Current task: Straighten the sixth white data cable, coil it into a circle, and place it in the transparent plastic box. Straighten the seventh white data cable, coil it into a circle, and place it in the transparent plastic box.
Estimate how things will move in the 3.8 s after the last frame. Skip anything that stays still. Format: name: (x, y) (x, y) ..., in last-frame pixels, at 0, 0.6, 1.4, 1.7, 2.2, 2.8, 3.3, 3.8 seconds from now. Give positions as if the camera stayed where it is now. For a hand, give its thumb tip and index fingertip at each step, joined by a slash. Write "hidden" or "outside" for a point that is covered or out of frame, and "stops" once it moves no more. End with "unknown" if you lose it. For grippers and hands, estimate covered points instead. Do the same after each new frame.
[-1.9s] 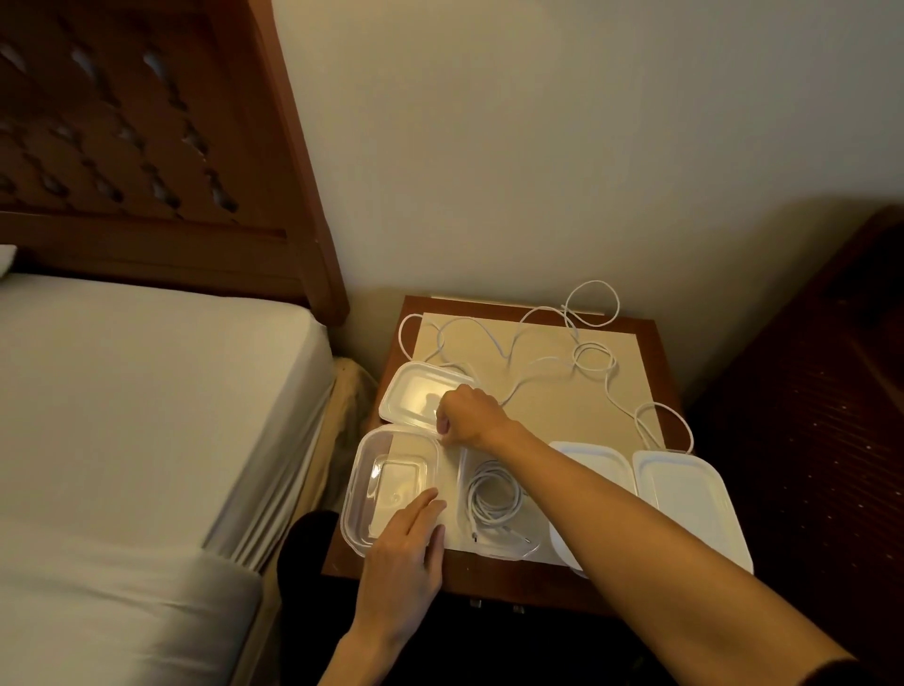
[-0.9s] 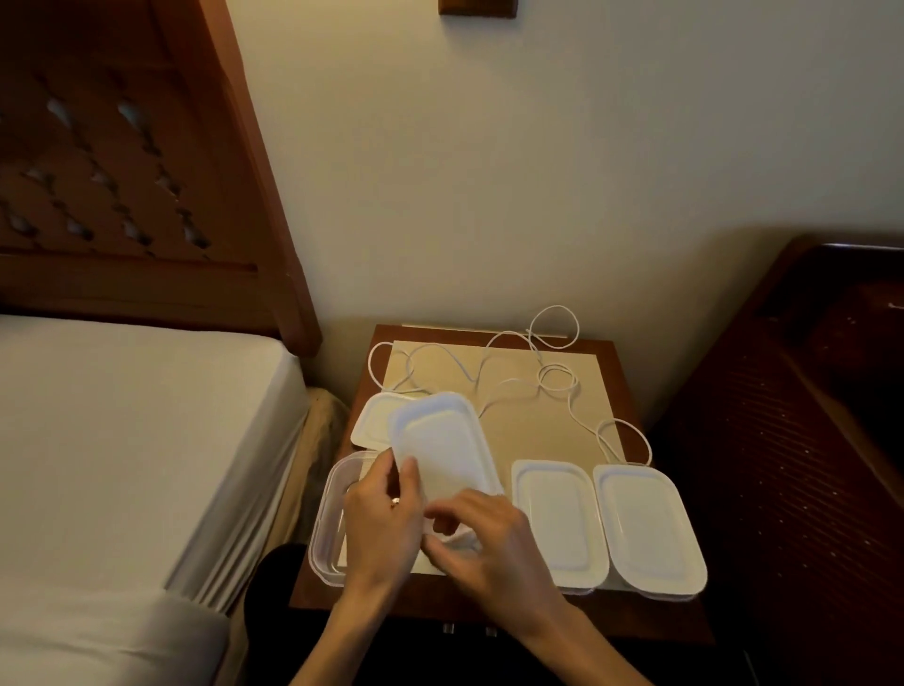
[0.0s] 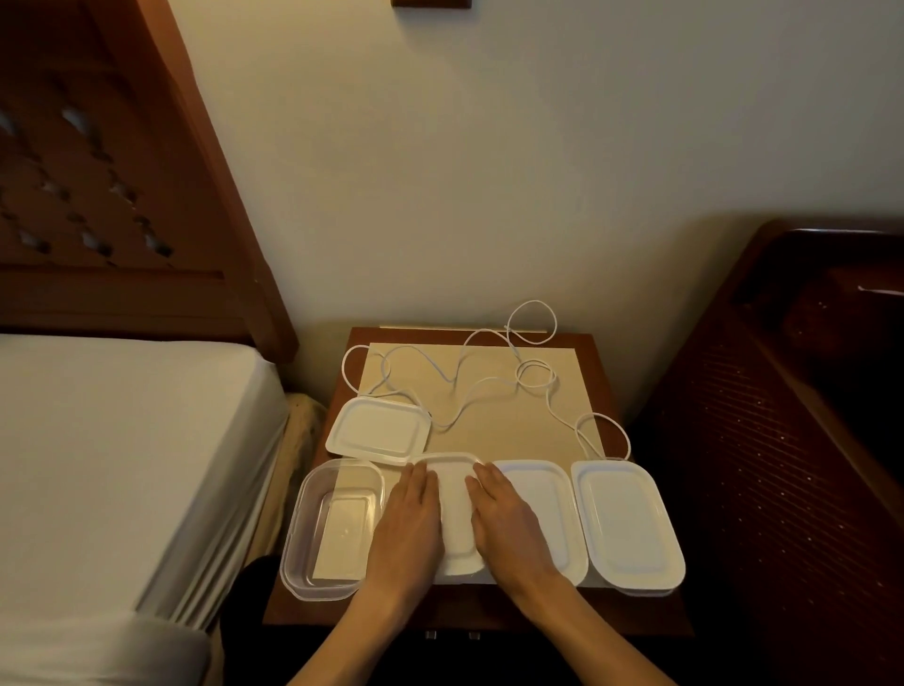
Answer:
white plastic box lid: (451, 512) (455, 513) (464, 491) (464, 491) (464, 491) hidden hidden hidden
white USB data cable: (535, 378) (535, 378) (535, 378) (535, 378) (535, 287) (545, 70) (623, 14) (567, 59)
left hand: (442, 499)/(431, 450) (435, 508)/(438, 473) (472, 469)/(476, 447) (491, 391)/(493, 357) (515, 312)/(517, 313) (378, 87)/(379, 137) outside/(634, 51) outside
right hand: (473, 535)/(467, 490) (504, 511)/(493, 463) (541, 423)/(532, 419) (555, 413)/(565, 408) (571, 307)/(567, 308) (796, 10)/(808, 45) outside/(673, 3) (755, 125)/(732, 183)

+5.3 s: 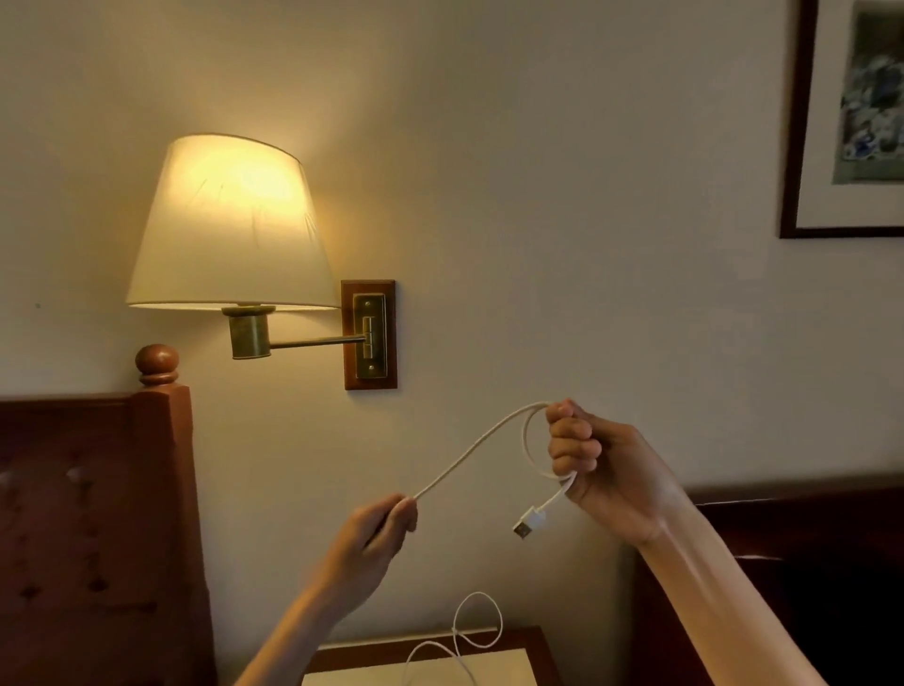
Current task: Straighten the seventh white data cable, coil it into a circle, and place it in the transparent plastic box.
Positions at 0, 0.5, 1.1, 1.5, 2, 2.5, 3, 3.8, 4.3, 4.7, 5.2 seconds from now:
white USB data cable: (520, 414) (496, 489) (533, 403) (507, 445) (525, 415) (493, 422) (516, 405) (479, 474) (467, 447) (446, 494) (472, 481)
left hand: (417, 497)/(415, 533) (500, 484)/(483, 506) (468, 493)/(460, 529) (521, 458)/(500, 489) (461, 469)/(471, 504) (502, 431)/(473, 461) (429, 449)/(432, 480) (417, 436)/(406, 457) (489, 541)/(448, 575) (442, 449)/(429, 476) (393, 502)/(410, 512)
right hand: (556, 406)/(561, 417) (491, 461)/(473, 499) (565, 371)/(565, 384) (508, 430)/(505, 470) (557, 377)/(558, 392) (498, 404)/(491, 448) (551, 362)/(548, 380) (498, 431)/(493, 457) (461, 438)/(451, 464) (455, 460)/(444, 500) (493, 445)/(495, 465)

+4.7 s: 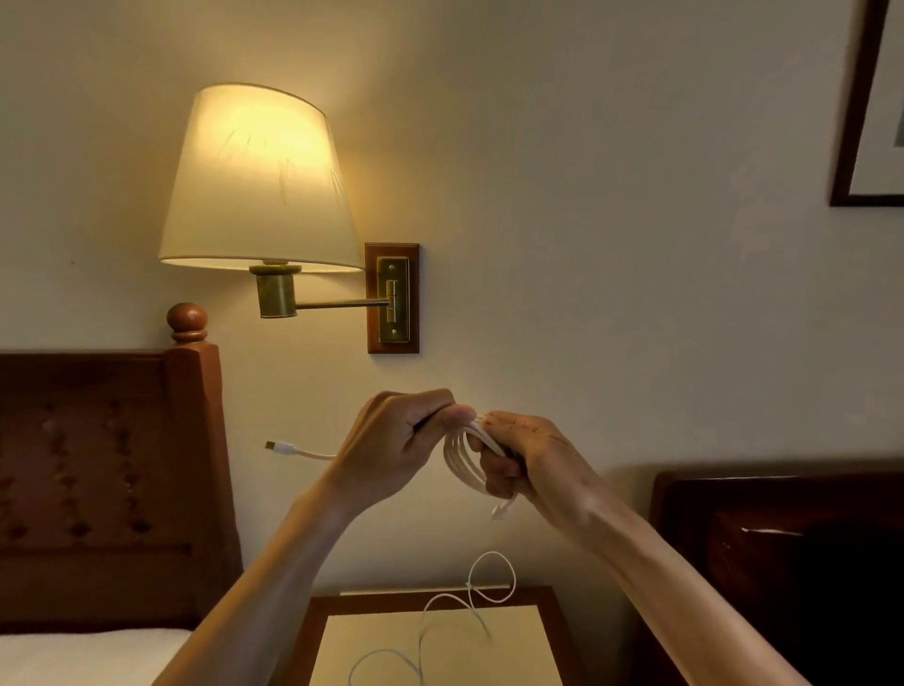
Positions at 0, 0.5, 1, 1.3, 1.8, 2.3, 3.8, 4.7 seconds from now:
white USB data cable: (472, 453) (497, 442) (481, 442) (477, 440) (465, 448) (464, 442) (448, 439) (452, 459)
left hand: (472, 406)/(458, 433) (419, 459)/(435, 469) (473, 438)/(486, 459) (478, 459)/(489, 481) (399, 389)/(426, 420) (452, 397)/(461, 441) (419, 396)/(416, 442) (424, 422)/(418, 471)
right hand: (483, 419)/(472, 456) (522, 406)/(524, 424) (506, 412)/(503, 426) (503, 412)/(494, 429) (480, 413)/(482, 436) (471, 395)/(460, 428) (462, 475)/(477, 451) (484, 456)/(469, 455)

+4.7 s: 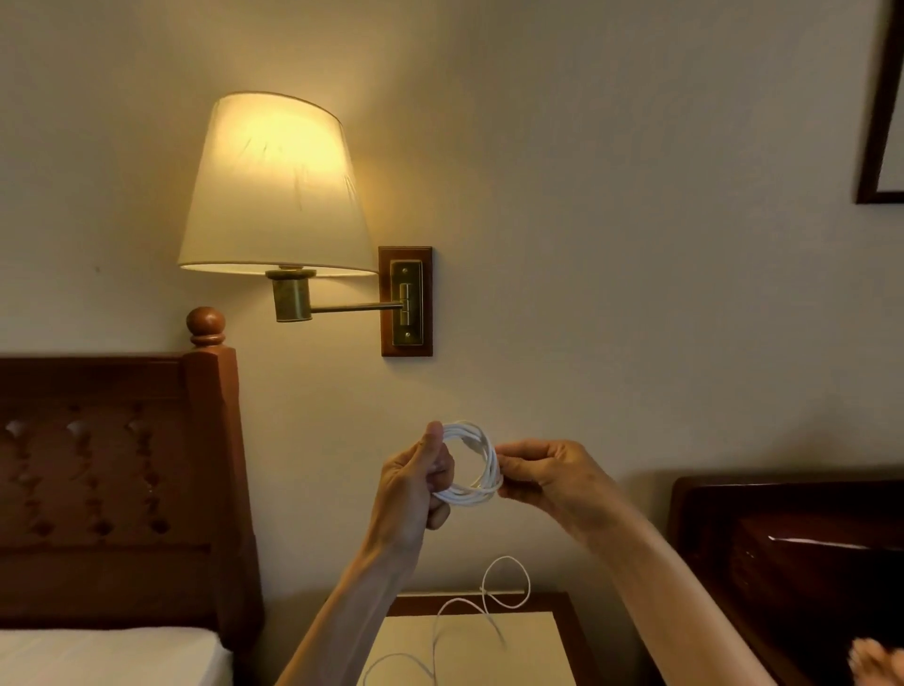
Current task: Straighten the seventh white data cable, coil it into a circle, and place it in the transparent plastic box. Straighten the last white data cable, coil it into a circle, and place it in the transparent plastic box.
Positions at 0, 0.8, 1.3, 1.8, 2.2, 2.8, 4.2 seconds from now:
white USB data cable: (466, 464) (460, 466) (460, 482) (415, 646) outside outside outside
thin white data cable: (469, 603) (469, 603) (469, 603) (469, 603) (469, 603) (469, 603) (428, 589)
left hand: (438, 426)/(433, 476) (443, 440)/(449, 433) (456, 466)/(451, 446) (346, 627)/(346, 630) outside outside (414, 619)/(417, 560)
right hand: (499, 460)/(483, 459) (476, 456)/(462, 469) (474, 462)/(462, 471) (435, 614)/(423, 625) outside outside (474, 603)/(465, 620)

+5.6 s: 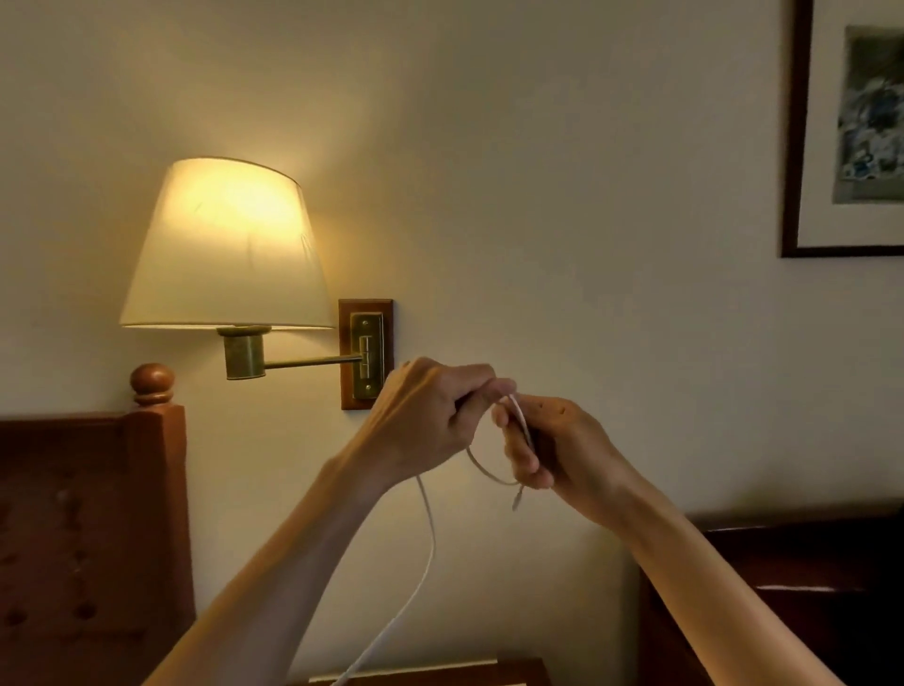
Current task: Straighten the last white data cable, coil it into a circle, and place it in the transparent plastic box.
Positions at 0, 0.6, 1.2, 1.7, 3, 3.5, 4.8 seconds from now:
thin white data cable: (497, 446) (502, 417) (327, 656) (311, 670) (421, 611) (286, 648) (343, 637)
left hand: (511, 379)/(495, 409) (365, 507)/(357, 535) (421, 490)/(414, 516) (401, 517)/(394, 552) (325, 541)/(324, 563) (452, 584)/(429, 609) (399, 544)/(414, 570)
right hand: (512, 398)/(495, 433) (543, 370)/(542, 394) (432, 502)/(409, 559) (440, 510)/(436, 533) (496, 497)/(492, 527) (434, 535)/(425, 581) (446, 520)/(440, 546)

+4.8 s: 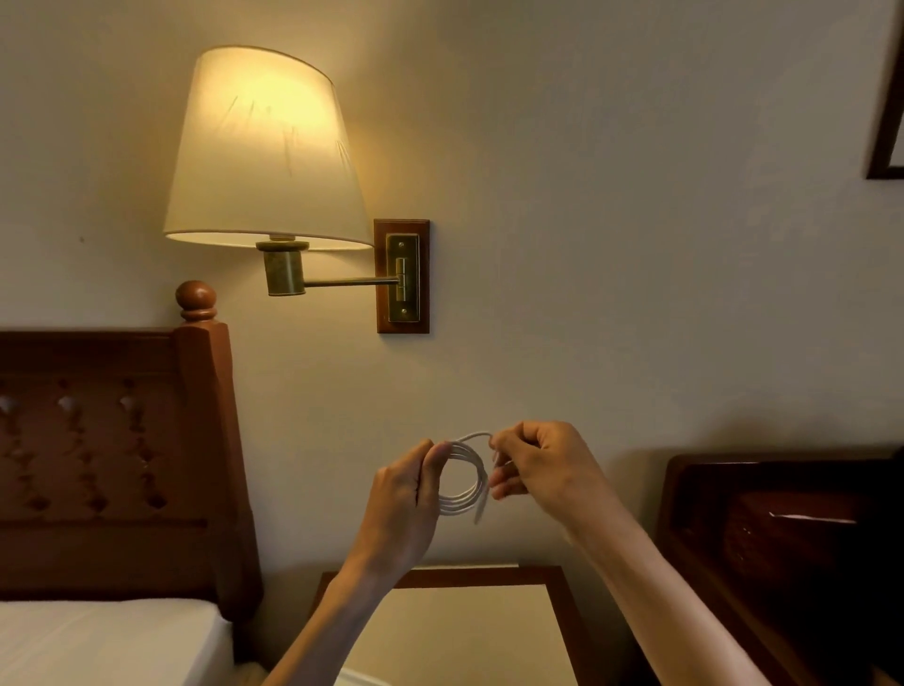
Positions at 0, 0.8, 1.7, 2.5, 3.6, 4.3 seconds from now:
thin white data cable: (460, 477) (451, 480) (461, 489) (443, 498) (442, 505) outside
left hand: (448, 448)/(461, 473) (426, 436)/(427, 486) (434, 482)/(452, 488) (417, 484)/(441, 499) (400, 506)/(407, 511) outside
right hand: (493, 430)/(486, 453) (476, 465)/(469, 440) (476, 474)/(463, 456) (462, 479)/(449, 454) (465, 490)/(457, 469) outside

